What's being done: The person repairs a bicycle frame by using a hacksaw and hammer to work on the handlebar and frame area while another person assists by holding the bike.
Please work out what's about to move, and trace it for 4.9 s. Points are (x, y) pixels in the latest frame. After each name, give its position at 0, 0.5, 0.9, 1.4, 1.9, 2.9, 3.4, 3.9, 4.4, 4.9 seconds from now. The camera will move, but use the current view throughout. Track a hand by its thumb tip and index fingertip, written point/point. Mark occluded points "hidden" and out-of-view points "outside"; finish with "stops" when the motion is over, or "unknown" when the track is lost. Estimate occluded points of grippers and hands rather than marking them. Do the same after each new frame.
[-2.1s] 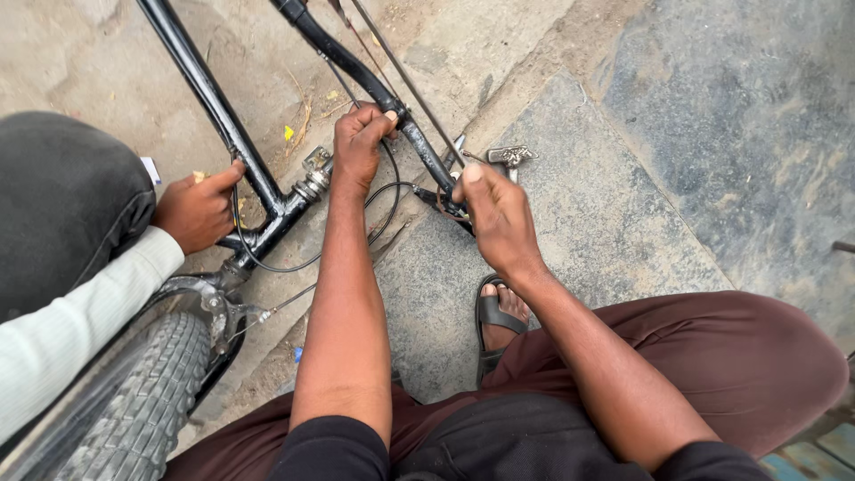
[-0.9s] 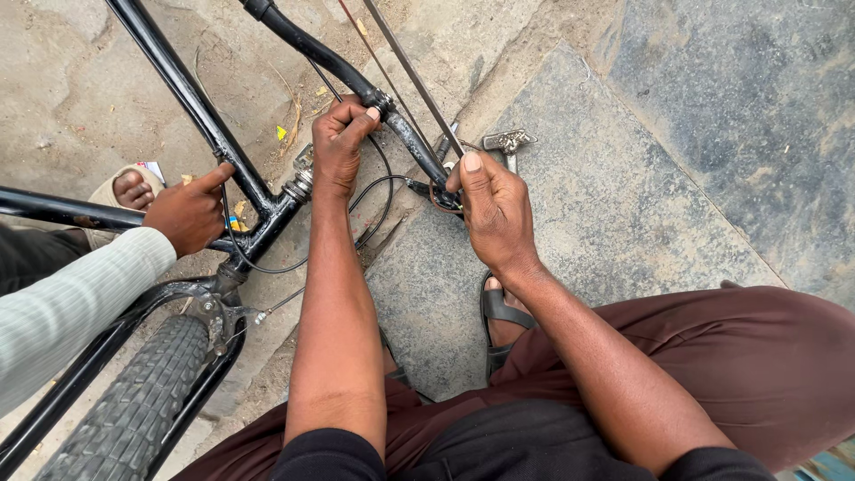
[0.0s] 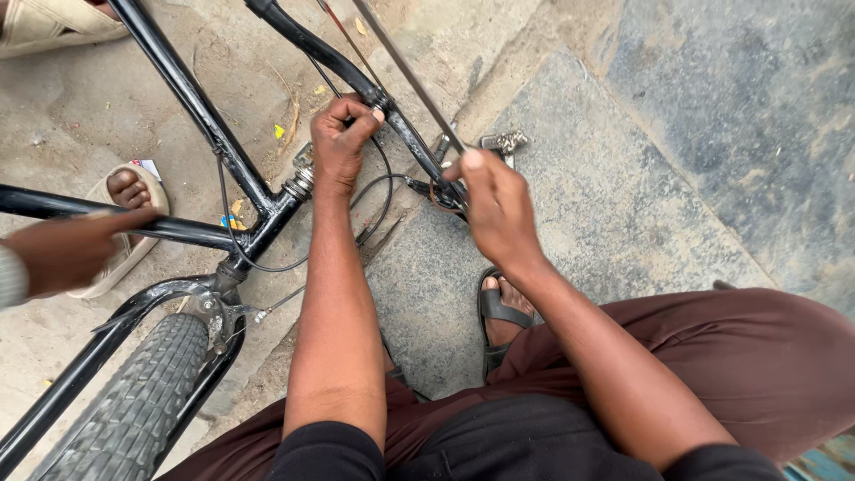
metal hacksaw: (405, 71) (432, 113) (381, 55) (371, 51) (466, 100) (418, 104) (430, 109) (425, 142) (424, 132) (417, 133)
left hand: (377, 118)/(373, 125) (389, 110)/(379, 123) (390, 115)/(374, 121) (397, 116)/(365, 109) (397, 118)/(366, 111) (391, 114)/(378, 132) (405, 124)/(392, 133) (420, 132)/(411, 132) (418, 126)/(411, 133) (408, 129)/(396, 142)
right hand: (473, 157)/(452, 181) (509, 210)/(489, 212) (455, 140)/(438, 153) (430, 115)/(418, 124) (543, 224)/(514, 218) (491, 217)/(475, 204) (500, 209)/(486, 207) (495, 219)/(488, 218) (502, 216)/(495, 213) (495, 225)/(482, 223)

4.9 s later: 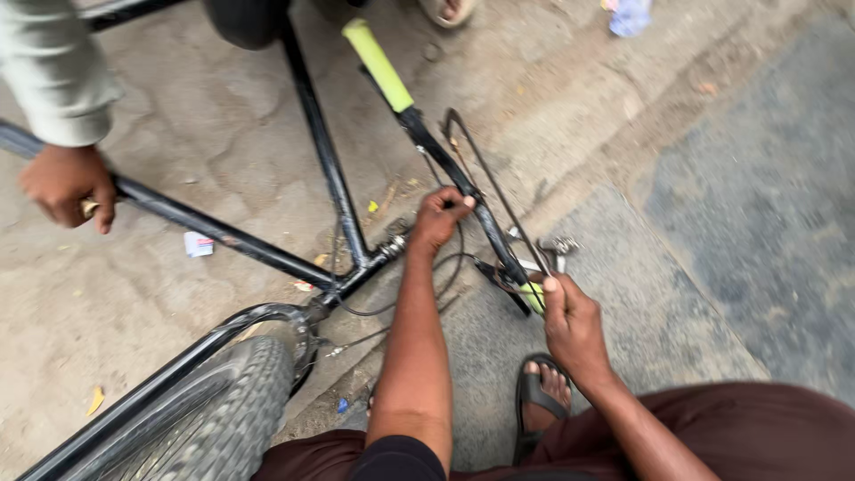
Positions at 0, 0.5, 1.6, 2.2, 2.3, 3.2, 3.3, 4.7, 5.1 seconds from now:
metal hacksaw: (498, 198) (502, 197) (492, 152) (513, 192) (495, 166) (500, 160) (505, 167) (500, 159) (498, 175)
left hand: (474, 203)/(462, 211) (472, 203)/(462, 212) (483, 205)/(463, 215) (481, 204)/(466, 212) (482, 206)/(465, 212) (477, 207)/(454, 202) (444, 176)/(427, 173) (455, 142)/(421, 149) (452, 145)/(433, 153)
right hand: (548, 279)/(533, 279) (547, 281)/(531, 280) (532, 219)/(519, 226) (550, 248)/(529, 259) (528, 218)/(518, 238) (538, 218)/(521, 232) (539, 225)/(523, 240) (535, 217)/(518, 229) (532, 244)/(520, 255)

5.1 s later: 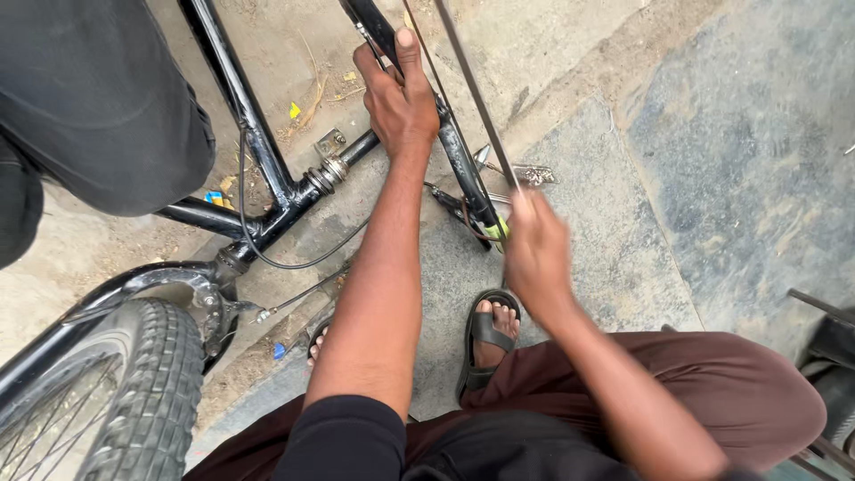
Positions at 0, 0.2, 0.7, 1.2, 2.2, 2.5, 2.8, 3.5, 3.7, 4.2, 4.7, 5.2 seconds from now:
metal hacksaw: (474, 94) (485, 118) (476, 88) (459, 53) (478, 110) (477, 127) (494, 154) (503, 167) (487, 141) (502, 164) (495, 125) (469, 108)
left hand: (405, 37)/(372, 41) (408, 43)/(374, 40) (407, 31)/(380, 36) (401, 32)/(365, 35) (423, 99)/(421, 106) (419, 99)/(417, 107) (418, 99)/(413, 109) (418, 100)/(412, 114) (420, 97)/(412, 118) (417, 98)/(411, 116) (417, 99)/(412, 125) (417, 98)/(411, 128)
right hand: (517, 195)/(497, 203) (527, 223)/(509, 237) (524, 207)/(506, 217) (495, 143)/(475, 150) (531, 220)/(516, 196) (543, 246)/(532, 224) (561, 274)/(547, 247) (566, 286)/(548, 255) (548, 263)/(535, 239) (561, 276)/(545, 251) (536, 235)/(526, 208) (518, 211)/(513, 186)

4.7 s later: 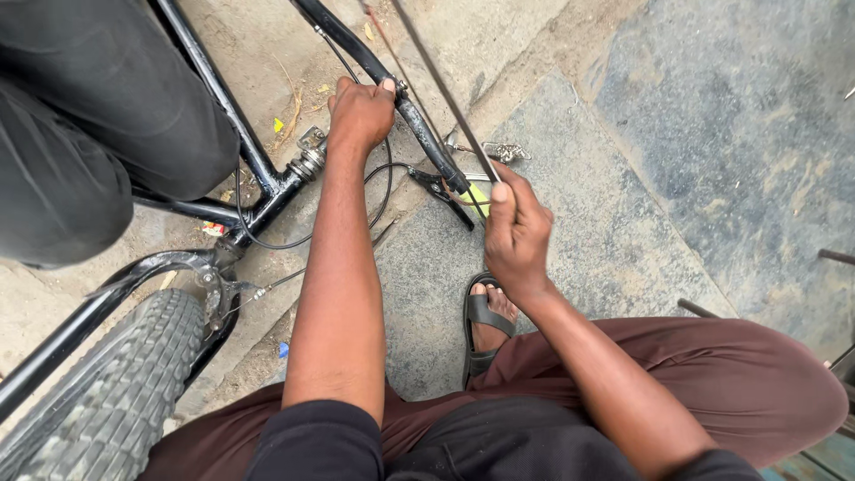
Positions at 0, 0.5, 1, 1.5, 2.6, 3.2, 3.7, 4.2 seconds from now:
metal hacksaw: (441, 84) (419, 75) (437, 108) (430, 104) (409, 64) (426, 87) (399, 56) (395, 61)
right hand: (495, 187)/(487, 164) (480, 168)/(475, 147) (500, 210)/(493, 187) (495, 204)/(491, 181) (477, 165)/(469, 134) (484, 172)/(478, 153) (472, 154)/(467, 139) (457, 147)/(456, 128)

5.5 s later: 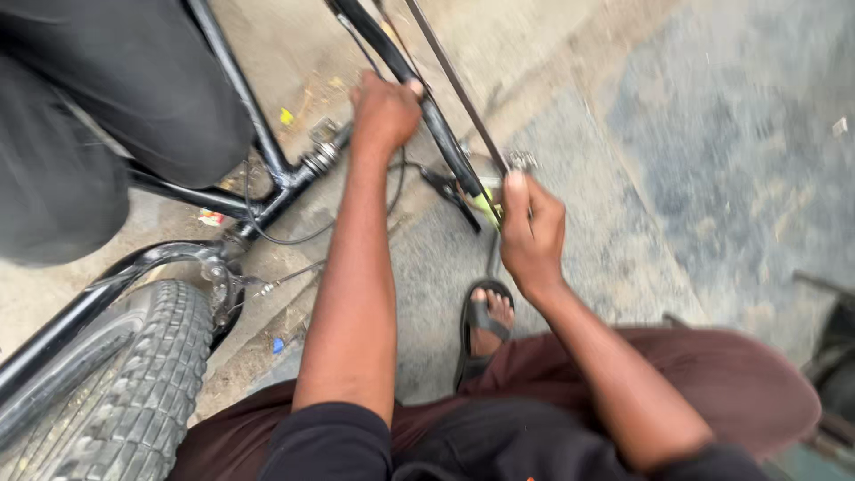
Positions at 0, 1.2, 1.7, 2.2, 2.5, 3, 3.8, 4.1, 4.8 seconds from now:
metal hacksaw: (454, 83) (470, 100) (455, 72) (431, 50) (468, 86) (401, 22) (430, 48) (430, 55) (419, 36)
right hand: (518, 195)/(503, 222) (528, 202)/(509, 222) (505, 155)/(498, 185) (492, 148)/(487, 172) (520, 178)/(503, 207) (465, 115)/(464, 138) (496, 157)/(484, 180) (495, 150)/(487, 181) (475, 124)/(471, 152)

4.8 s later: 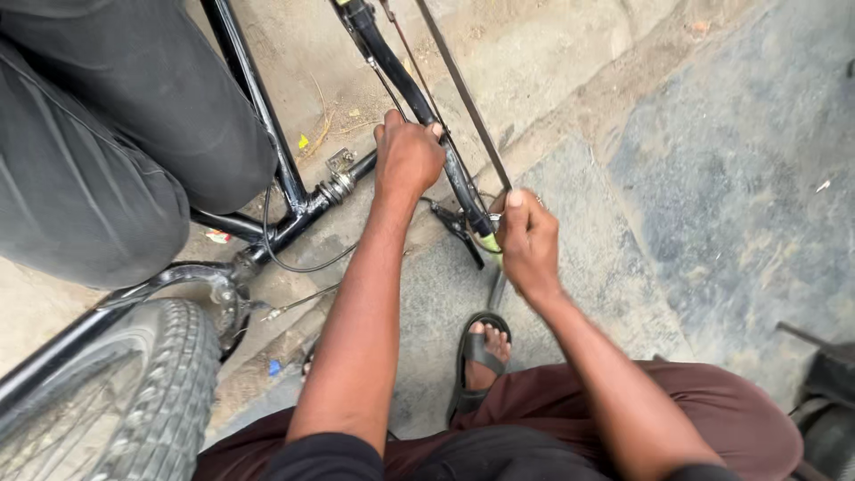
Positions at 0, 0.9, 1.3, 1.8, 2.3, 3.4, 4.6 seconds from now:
metal hacksaw: (462, 91) (483, 127) (450, 105) (483, 133) (495, 166) (454, 76) (460, 86)
right hand: (505, 178)/(495, 201) (541, 239)/(522, 263) (502, 187)/(486, 209) (544, 243)/(522, 267) (548, 255)/(530, 280) (506, 180)/(496, 205) (503, 182)/(493, 201)

